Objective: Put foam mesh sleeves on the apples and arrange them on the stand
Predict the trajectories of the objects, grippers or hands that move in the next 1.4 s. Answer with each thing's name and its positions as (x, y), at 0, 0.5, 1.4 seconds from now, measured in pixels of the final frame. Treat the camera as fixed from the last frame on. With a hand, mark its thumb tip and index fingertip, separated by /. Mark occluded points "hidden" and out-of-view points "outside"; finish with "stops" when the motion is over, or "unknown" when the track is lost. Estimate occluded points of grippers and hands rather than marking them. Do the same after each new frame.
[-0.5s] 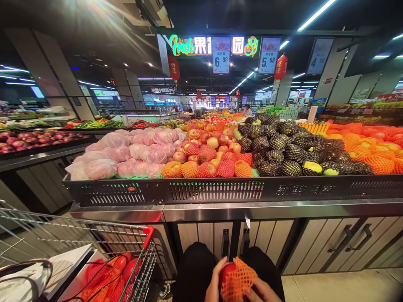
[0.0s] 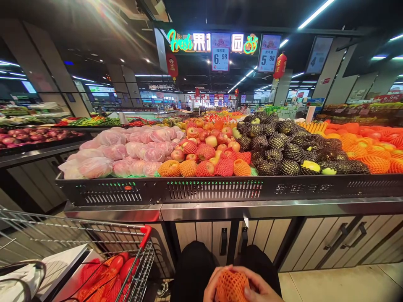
right hand: (245, 286)/(230, 269) (241, 266)/(228, 275) (243, 270)/(231, 271)

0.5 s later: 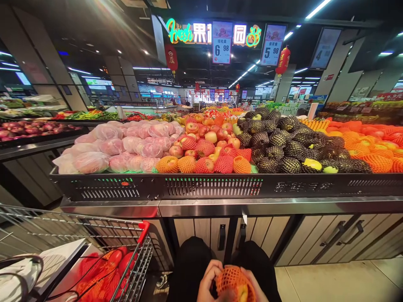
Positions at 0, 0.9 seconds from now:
left hand: (229, 290)/(222, 285) (236, 286)/(233, 263)

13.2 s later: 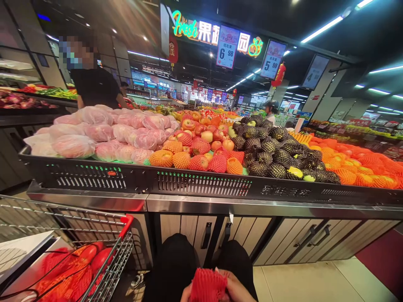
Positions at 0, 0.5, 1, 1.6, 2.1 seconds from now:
apple in red foam mesh sleeve: (208, 287) (209, 283) (211, 282) (212, 281) (218, 275)
right hand: (216, 267)/(213, 284) (216, 296)/(212, 287) (224, 280)/(219, 277) (215, 297)/(212, 256) (208, 297)/(216, 259)

